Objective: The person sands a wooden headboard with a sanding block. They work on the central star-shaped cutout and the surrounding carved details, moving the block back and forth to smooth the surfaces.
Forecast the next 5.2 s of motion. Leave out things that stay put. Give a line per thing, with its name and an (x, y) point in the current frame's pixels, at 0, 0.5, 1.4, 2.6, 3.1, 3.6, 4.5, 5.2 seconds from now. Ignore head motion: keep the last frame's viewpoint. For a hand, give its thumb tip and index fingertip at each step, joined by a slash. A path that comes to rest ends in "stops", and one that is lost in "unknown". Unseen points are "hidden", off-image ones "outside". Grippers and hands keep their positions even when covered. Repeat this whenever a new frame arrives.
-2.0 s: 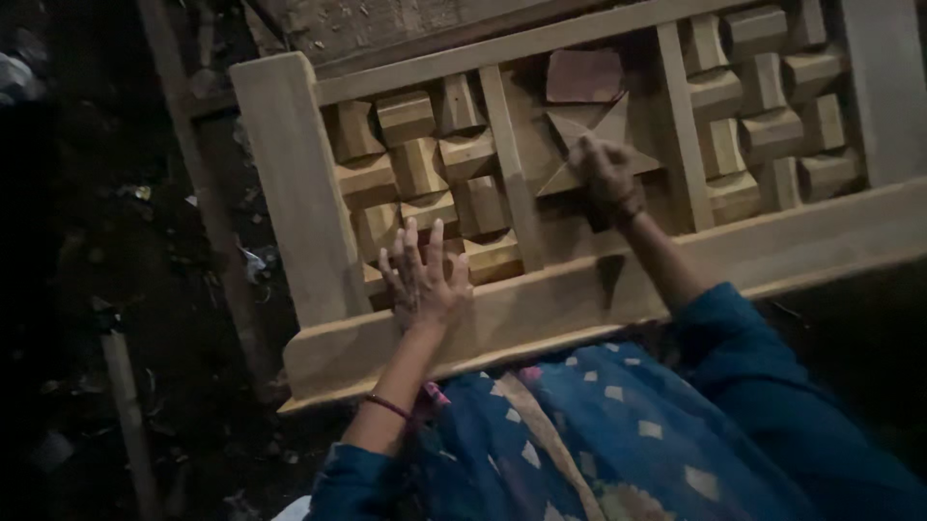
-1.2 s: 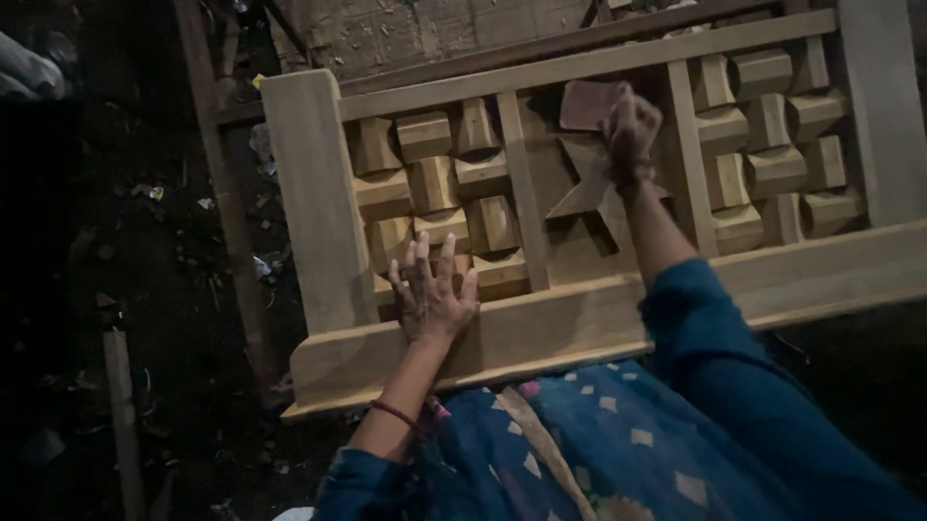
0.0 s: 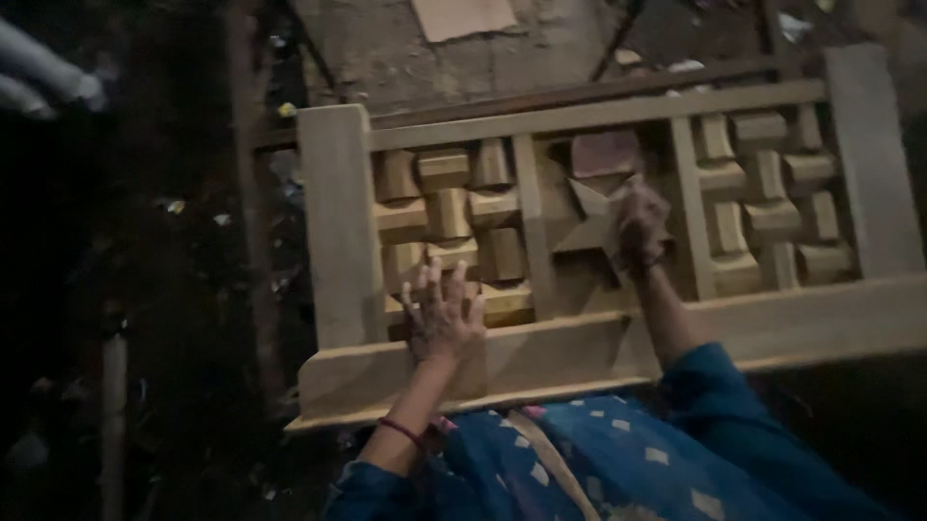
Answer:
small reddish-brown sandpaper piece: (636, 188) (636, 134) (572, 211) (608, 200) (612, 159) (564, 153) (593, 216) (612, 169)
left hand: (482, 299)/(462, 262) (480, 301)/(461, 264) (483, 302)/(463, 265) (474, 303)/(454, 264) (474, 303)/(452, 266) (472, 300)/(452, 261) (464, 310)/(443, 270) (470, 325)/(437, 296)
right hand: (641, 184)/(636, 208) (638, 134)/(630, 161) (568, 206)/(566, 232) (610, 195)/(615, 220) (612, 159)/(608, 182) (565, 151)/(565, 175) (594, 215)/(597, 231) (615, 162)/(618, 181)

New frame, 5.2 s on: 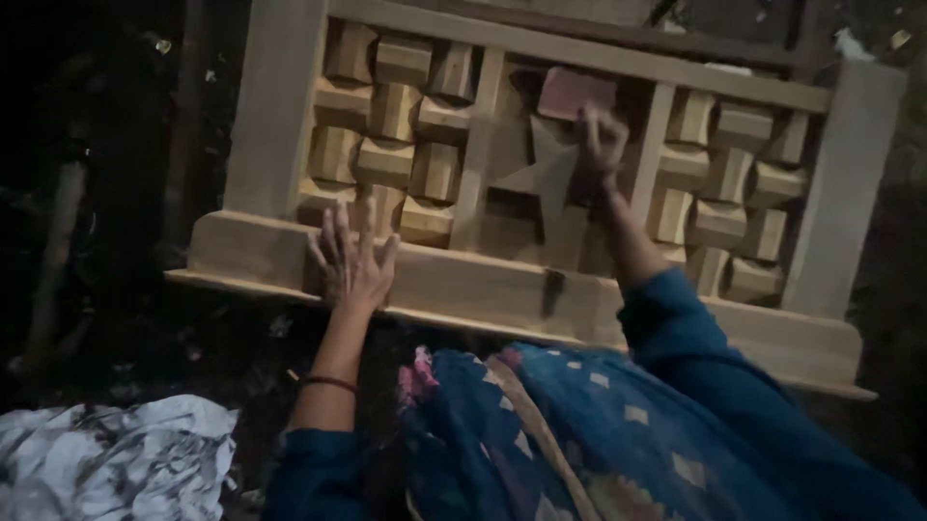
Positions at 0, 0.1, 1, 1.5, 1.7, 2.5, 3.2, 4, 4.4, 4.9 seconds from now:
small reddish-brown sandpaper piece: (588, 114) (576, 156) (532, 149) (533, 193) (536, 119) (538, 141) (644, 178) (649, 131) (666, 84) (644, 184)
left hand: (397, 239)/(368, 198) (393, 247)/(365, 213) (381, 247)/(358, 226) (380, 247)/(358, 227) (381, 246)/(361, 228) (381, 243)/(359, 225) (381, 230)/(356, 210) (384, 239)/(360, 216) stops
right hand: (593, 107)/(590, 130) (577, 150)/(581, 173) (530, 149)/(527, 168) (534, 189)/(539, 210) (532, 117)/(528, 138) (513, 206)/(534, 148) (627, 221)/(648, 181) (612, 168)/(639, 125) (618, 123)/(651, 83) (595, 226)/(626, 183)

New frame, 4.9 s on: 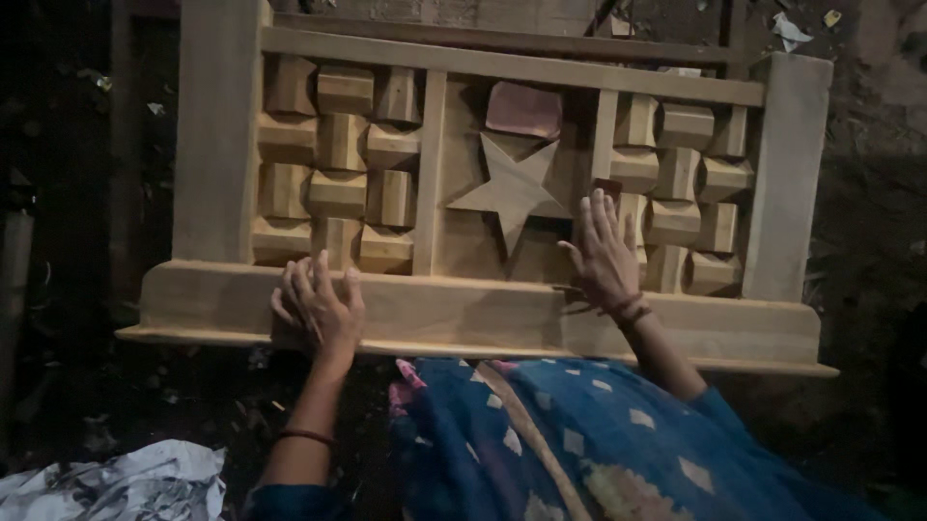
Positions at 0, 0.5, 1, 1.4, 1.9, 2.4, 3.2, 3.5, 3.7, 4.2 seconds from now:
small reddish-brown sandpaper piece: (605, 194) (613, 74) (626, 73) (602, 140) (533, 189) (428, 241) (440, 92) (449, 83) (453, 42) (476, 30)
left hand: (352, 273)/(324, 252) (349, 271)/(319, 251) (348, 265)/(321, 246) (347, 266)/(318, 248) (350, 260)/(323, 248) (356, 260)/(329, 246) (310, 225)/(271, 194) (226, 202)/(175, 173) (195, 189)/(175, 190) (189, 185)/(196, 186)
right hand: (562, 239)/(588, 193) (571, 117)/(599, 67) (579, 114)/(606, 70) (571, 176)/(590, 133) (548, 219)/(546, 175) (457, 269)/(439, 237) (418, 132)/(438, 83) (423, 125)/(446, 76) (409, 76)/(454, 35) (443, 67)/(469, 13)

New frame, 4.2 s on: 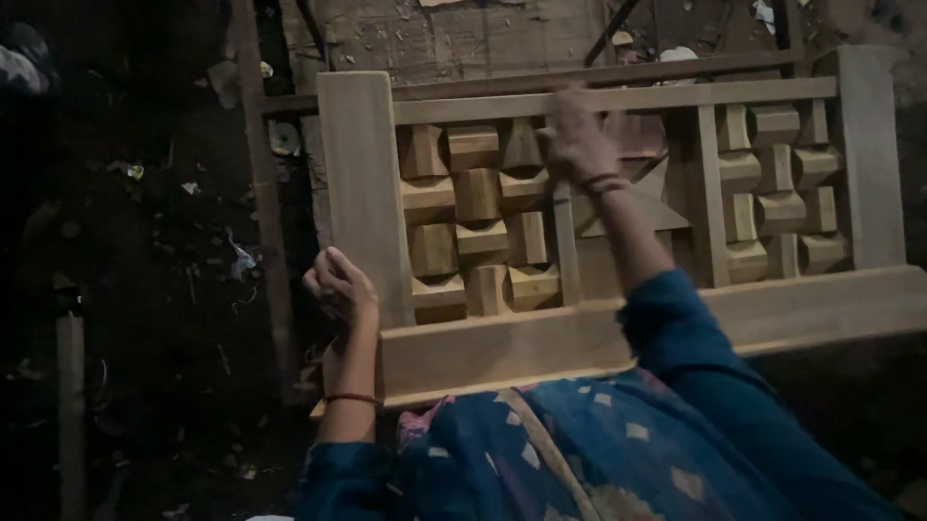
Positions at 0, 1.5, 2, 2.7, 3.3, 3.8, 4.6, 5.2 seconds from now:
small reddish-brown sandpaper piece: (569, 98) (351, 186) (346, 232) (428, 112) (451, 117) (369, 203) (398, 131) (383, 141)
left hand: (332, 250)/(330, 252) (326, 261)/(343, 269) (341, 271)/(332, 274) (343, 262)/(354, 285) (358, 276)/(341, 261) (346, 267)/(358, 280) (367, 278)/(355, 264) (333, 297)/(338, 274)
right hand: (540, 131)/(562, 86) (369, 222)/(345, 185) (372, 265)/(337, 239) (427, 159)/(422, 118) (422, 157)/(436, 110) (386, 250)/(368, 203) (376, 174)/(391, 118) (391, 187)/(379, 140)

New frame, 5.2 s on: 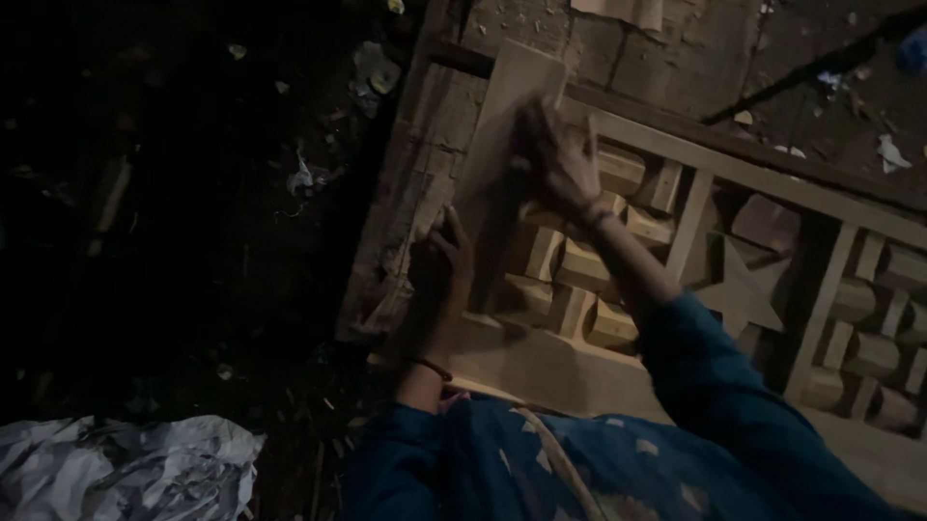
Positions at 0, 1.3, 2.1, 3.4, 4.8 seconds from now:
small reddish-brown sandpaper piece: (533, 116) (477, 151) (449, 226) (416, 256) (542, 58)
left hand: (421, 239)/(438, 219) (447, 227)/(444, 200) (335, 233)/(344, 211) (406, 266)/(372, 253) (390, 258)/(378, 251)
right hand: (518, 162)/(528, 113) (477, 186)/(474, 174) (426, 259)/(416, 246) (426, 268)/(401, 251) (539, 51)/(548, 50)

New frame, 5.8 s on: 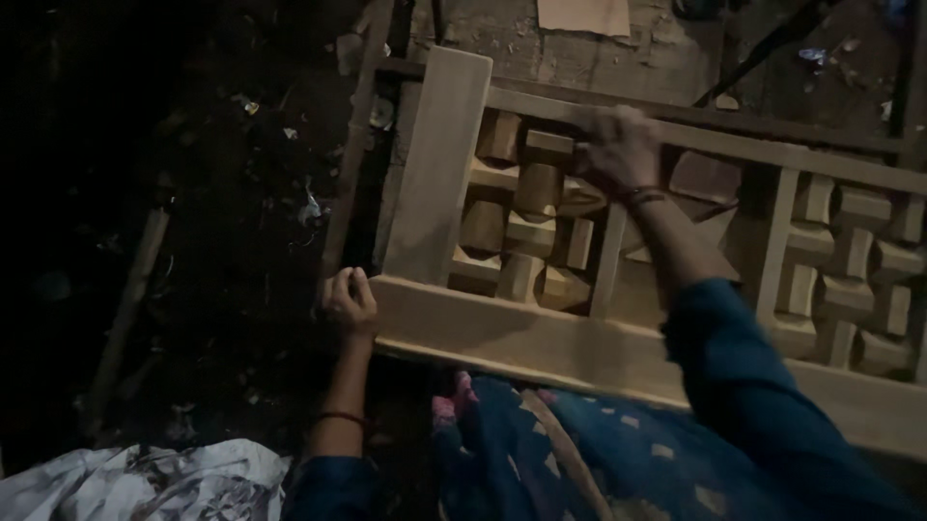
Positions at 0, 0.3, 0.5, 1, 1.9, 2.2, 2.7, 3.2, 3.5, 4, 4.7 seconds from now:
small reddish-brown sandpaper piece: (608, 122) (522, 108) (604, 125) (611, 94) (603, 96) (530, 78) (530, 92) (505, 100) (495, 116) (500, 99) (461, 163)
left hand: (357, 269)/(353, 270) (361, 277)/(356, 277) (361, 277)/(357, 279) (370, 275)/(363, 277) (379, 276)/(373, 276) (383, 275)/(376, 276) (382, 274)/(375, 276) (383, 273)/(381, 277) (389, 276)/(385, 278) (387, 272)/(386, 275) (383, 275)/(379, 271)
right hand: (581, 148)/(602, 115) (500, 145)/(506, 104) (581, 158)/(587, 118) (537, 129)/(567, 93) (594, 139)/(593, 104) (498, 125)/(514, 88) (521, 127)/(530, 88) (483, 140)/(503, 95) (463, 157)/(494, 110) (463, 138)/(498, 95) (463, 195)/(467, 168)

